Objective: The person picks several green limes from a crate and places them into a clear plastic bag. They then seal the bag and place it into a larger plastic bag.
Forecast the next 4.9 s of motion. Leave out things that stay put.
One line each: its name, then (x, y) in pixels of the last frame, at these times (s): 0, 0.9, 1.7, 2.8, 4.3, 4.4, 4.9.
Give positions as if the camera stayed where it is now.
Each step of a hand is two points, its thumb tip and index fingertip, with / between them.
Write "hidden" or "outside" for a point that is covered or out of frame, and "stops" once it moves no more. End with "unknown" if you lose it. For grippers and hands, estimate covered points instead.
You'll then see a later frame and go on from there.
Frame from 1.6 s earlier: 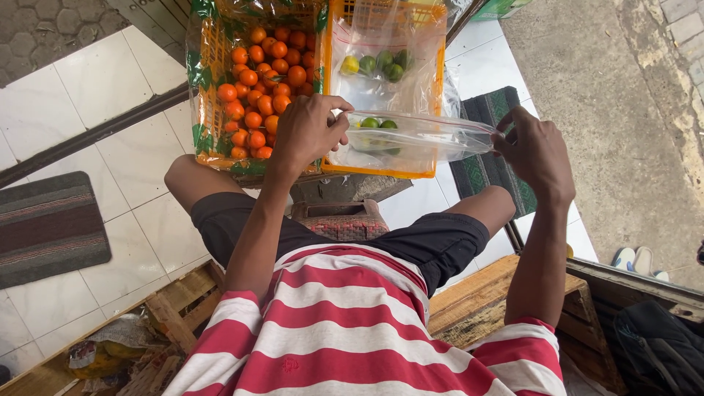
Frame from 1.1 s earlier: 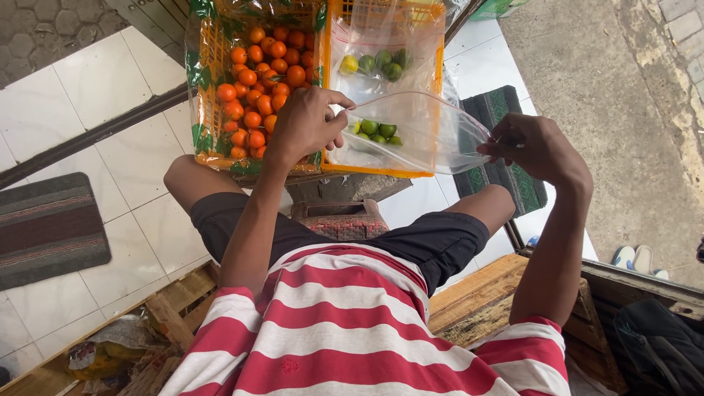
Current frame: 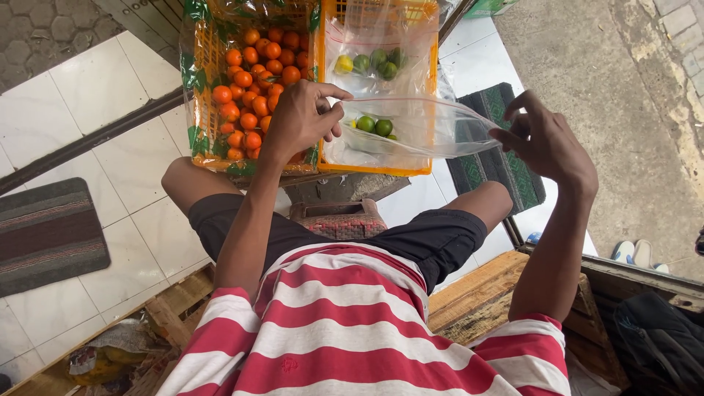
clear zip bag of green limes: (398, 128) (393, 128) (388, 128) (409, 149) stops
left hand: (343, 107)/(352, 98) (334, 100)/(339, 93) (334, 104)/(338, 97) (347, 127)/(351, 126) stops
right hand: (496, 136)/(512, 118) (486, 154)/(483, 137) (477, 124)/(490, 96) (357, 131)/(352, 125) (352, 127)/(351, 125) (356, 127)/(353, 123) (361, 130)/(362, 127)

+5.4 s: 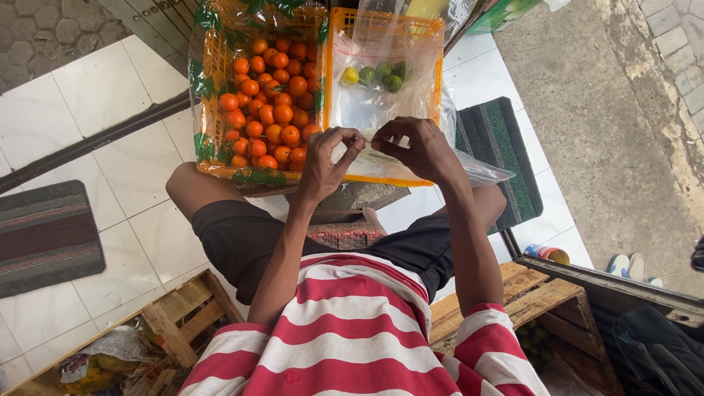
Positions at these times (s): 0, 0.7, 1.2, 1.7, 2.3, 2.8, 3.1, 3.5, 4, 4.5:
clear zip bag of green limes: (401, 164) (407, 163) (409, 163) (406, 163) (406, 162) (399, 162) (388, 161) stops
left hand: (363, 142)/(365, 140) (361, 144)/(364, 143) (358, 140)/(363, 138) (358, 141)/(361, 141) (355, 140)/(360, 143) (355, 139)/(358, 142) (353, 134)/(359, 137) (351, 132)/(358, 134) (364, 135)/(372, 142) (359, 129)/(371, 135)
right hand: (375, 146)/(374, 142) (370, 150)/(373, 147) (368, 147)/(369, 143) (364, 147)/(367, 142) (362, 149)/(363, 148) (368, 143)/(357, 138) (372, 142)/(364, 137) (383, 143)/(381, 144) (384, 142)/(387, 147) (384, 138)/(388, 143)

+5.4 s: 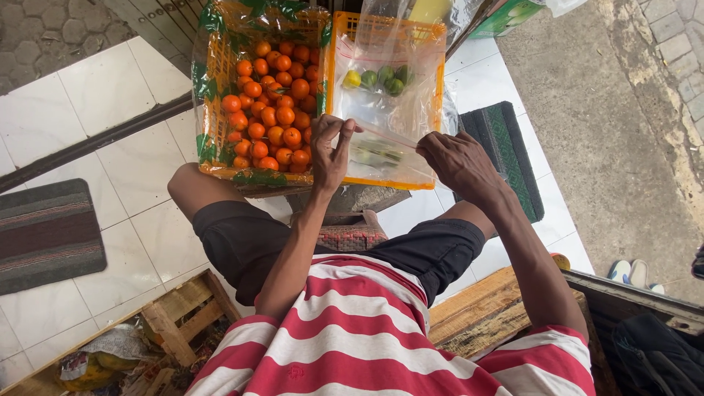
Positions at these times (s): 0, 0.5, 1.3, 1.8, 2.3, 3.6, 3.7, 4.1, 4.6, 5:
clear zip bag of green limes: (391, 155) (391, 151) (393, 148) (393, 147) (392, 147) (393, 144) (393, 143) (393, 129) (390, 89) (389, 73)
left hand: (350, 123)/(361, 131) (339, 116)/(352, 124) (336, 109)/(348, 116) (329, 104)/(343, 114) (329, 105)/(342, 114) (325, 99)/(340, 104) (326, 99)/(340, 104) (334, 87)/(347, 82) (337, 24)/(341, 38) outside
right hand: (420, 153)/(425, 154) (445, 159)/(450, 161) (476, 166)/(480, 170) (480, 167)/(483, 170) (482, 171)/(481, 172) (488, 157)/(488, 156) (491, 154)/(490, 154) (506, 122)/(507, 121) (521, 52)/(517, 57) (518, 23)/(508, 34)

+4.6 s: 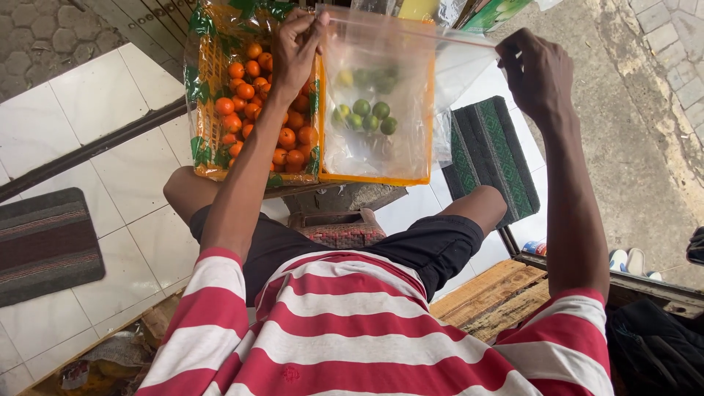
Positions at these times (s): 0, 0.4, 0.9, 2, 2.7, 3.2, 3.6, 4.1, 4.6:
clear zip bag of green limes: (381, 86) (379, 71) (377, 82) stops
left hand: (324, 22)/(328, 36) outside (353, 28)/outside (333, 136)/(355, 124) (322, 116)/(335, 104) (369, 127)/(372, 122) (395, 115)/(385, 120) (382, 141)/(377, 144) (390, 131)/(381, 129)
right hand: (507, 44)/(503, 49) (503, 15)/(493, 27) (469, 21)/(478, 2) (362, 164)/(362, 163) (384, 153)/(367, 143) (369, 165)/(360, 157) (375, 167)/(367, 158) (377, 169)/(369, 160) (384, 181)/(377, 168)

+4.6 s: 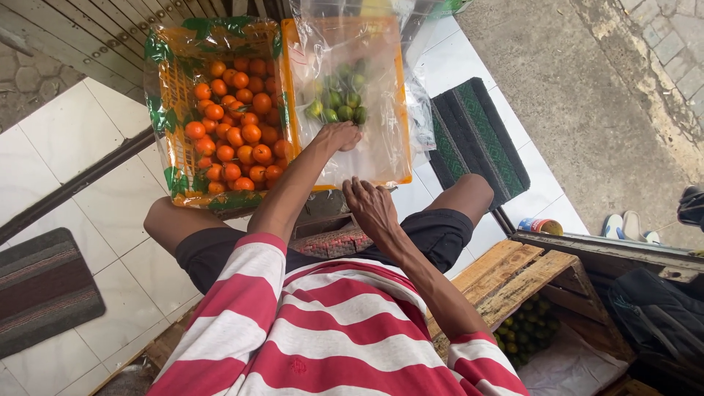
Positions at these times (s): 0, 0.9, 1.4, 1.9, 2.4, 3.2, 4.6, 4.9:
empty clear zip bag: (361, 152) (364, 195) (436, 181) (422, 136) (402, 137) (345, 122) (357, 135) (355, 132)
left hand: (361, 135)/(353, 134) (368, 131)/(367, 130) (341, 268)/(364, 216) (336, 224)/(341, 213) (297, 196)/(292, 170) (290, 190)/(297, 175) (287, 193)/(288, 177) (279, 187)/(279, 175)
right hand: (356, 195)/(347, 183) (452, 233)/(440, 225) (494, 126)/(481, 124) (448, 75)/(452, 58) (463, 48)/(489, 18) (339, 206)/(348, 185) (419, 200)/(427, 196) (413, 192)/(421, 185)

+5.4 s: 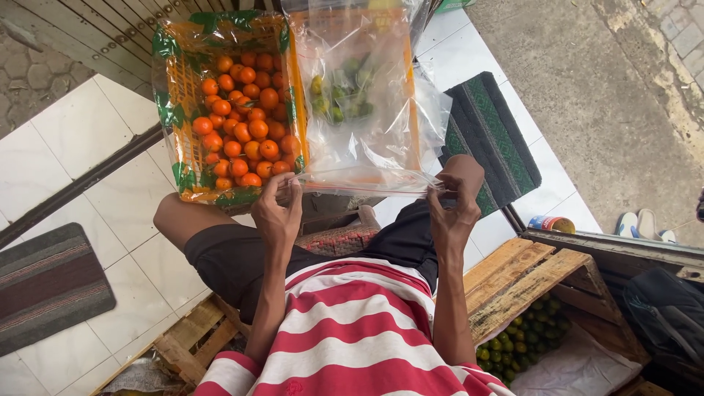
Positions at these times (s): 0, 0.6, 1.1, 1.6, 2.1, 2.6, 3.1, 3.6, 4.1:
empty clear zip bag: (368, 123) (366, 125) (369, 133) (373, 141) (371, 150) (375, 161) (374, 167) (387, 187) (397, 197)
left hand: (295, 182)/(294, 176) (292, 174)/(289, 162) (298, 176)/(296, 165) (288, 173)/(294, 178) (299, 184)/(303, 192) (301, 201)/(301, 209) (303, 206)/(306, 211) (314, 220)/(306, 239) (305, 198)/(305, 224)
right hand: (434, 186)/(439, 176) (432, 184)/(432, 178) (431, 180)/(433, 174) (436, 192)/(430, 187) (435, 199)/(432, 200) (449, 212)/(446, 214) (426, 215)/(420, 209) (451, 214)/(455, 222) (467, 211)/(463, 226)

